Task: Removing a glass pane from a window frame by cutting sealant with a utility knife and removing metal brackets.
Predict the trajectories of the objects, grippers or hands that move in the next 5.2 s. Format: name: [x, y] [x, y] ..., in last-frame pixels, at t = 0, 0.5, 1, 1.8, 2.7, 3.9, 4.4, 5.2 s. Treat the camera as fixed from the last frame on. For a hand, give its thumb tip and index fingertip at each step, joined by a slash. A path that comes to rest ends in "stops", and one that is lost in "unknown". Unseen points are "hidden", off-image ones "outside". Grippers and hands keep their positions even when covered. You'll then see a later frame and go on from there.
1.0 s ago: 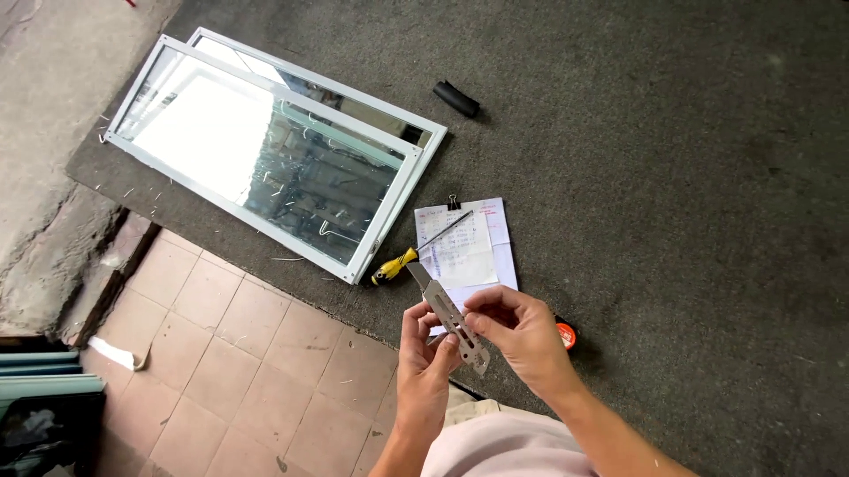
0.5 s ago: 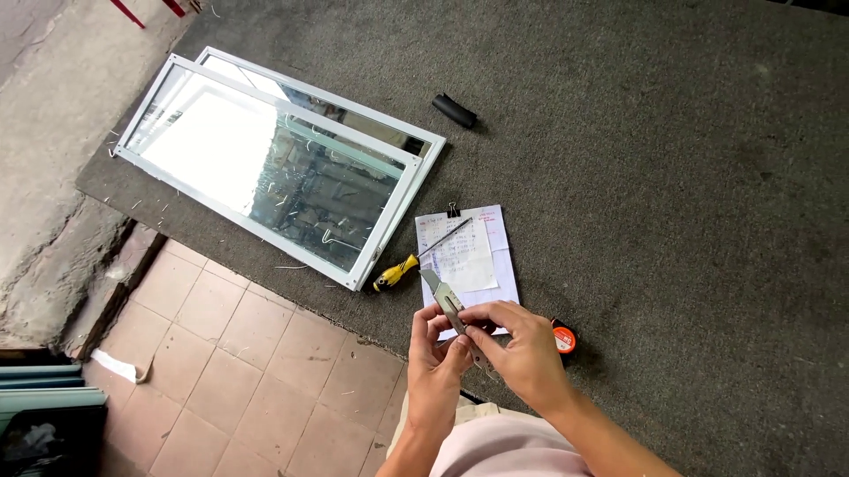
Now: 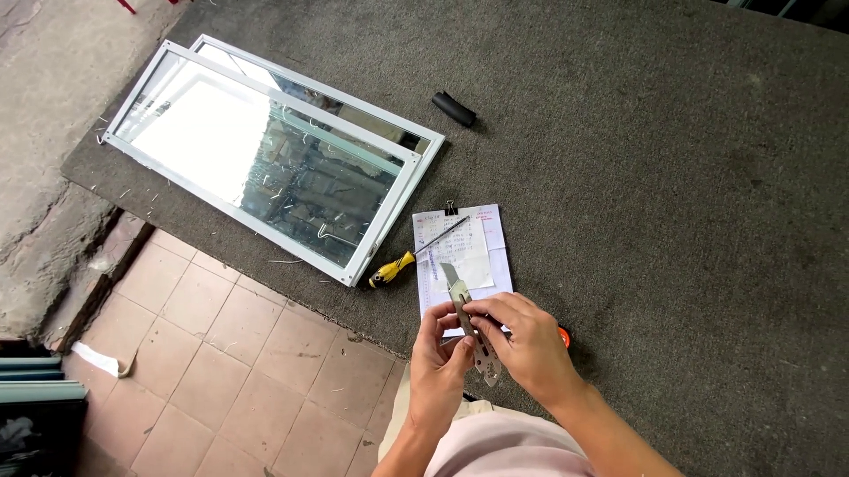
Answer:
metal utility knife: [468, 321] [474, 322] [477, 322] [445, 327] [423, 336] [446, 339] [453, 333] [452, 333]
small metal thumb screw: hidden hidden hidden [498, 305] hidden [456, 334] stops
left hand: [472, 336]/[463, 311] [476, 337]/[467, 310] [475, 338]/[474, 312] [446, 336]/[441, 309] [422, 334]/[430, 309] [445, 333]/[455, 305] [451, 334]/[461, 308] [450, 334]/[460, 310]
right hand: [474, 321]/[465, 309] [481, 320]/[480, 319] [487, 325]/[488, 322] [537, 294]/[533, 294] [456, 324]/[459, 321] [451, 345]/[449, 331] [458, 338]/[455, 339] [455, 341]/[461, 348]

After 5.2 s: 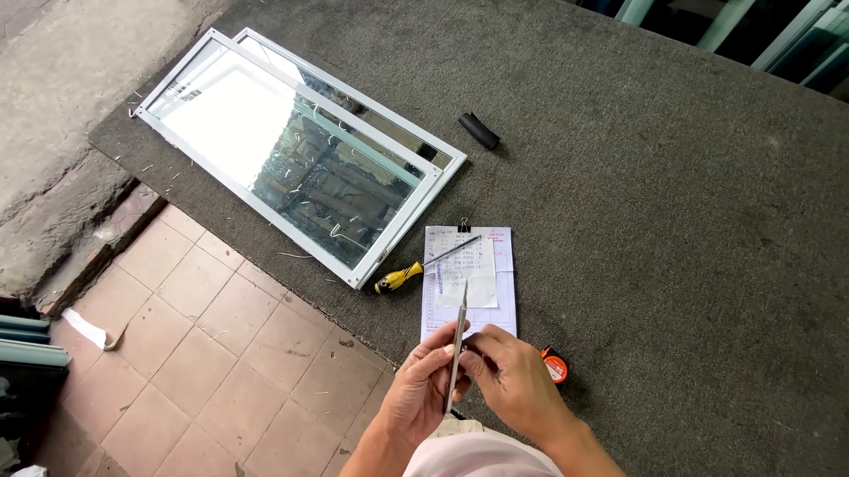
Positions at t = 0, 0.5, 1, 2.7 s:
metal utility knife: [458, 346] [453, 344] [449, 343] [401, 345]
left hand: [456, 347]/[468, 325] [451, 343]/[462, 321] [447, 341]/[459, 318] [396, 370]/[402, 344]
right hand: [462, 353]/[465, 362] [463, 358]/[465, 339] [459, 365]/[455, 345] [405, 359]/[409, 368]

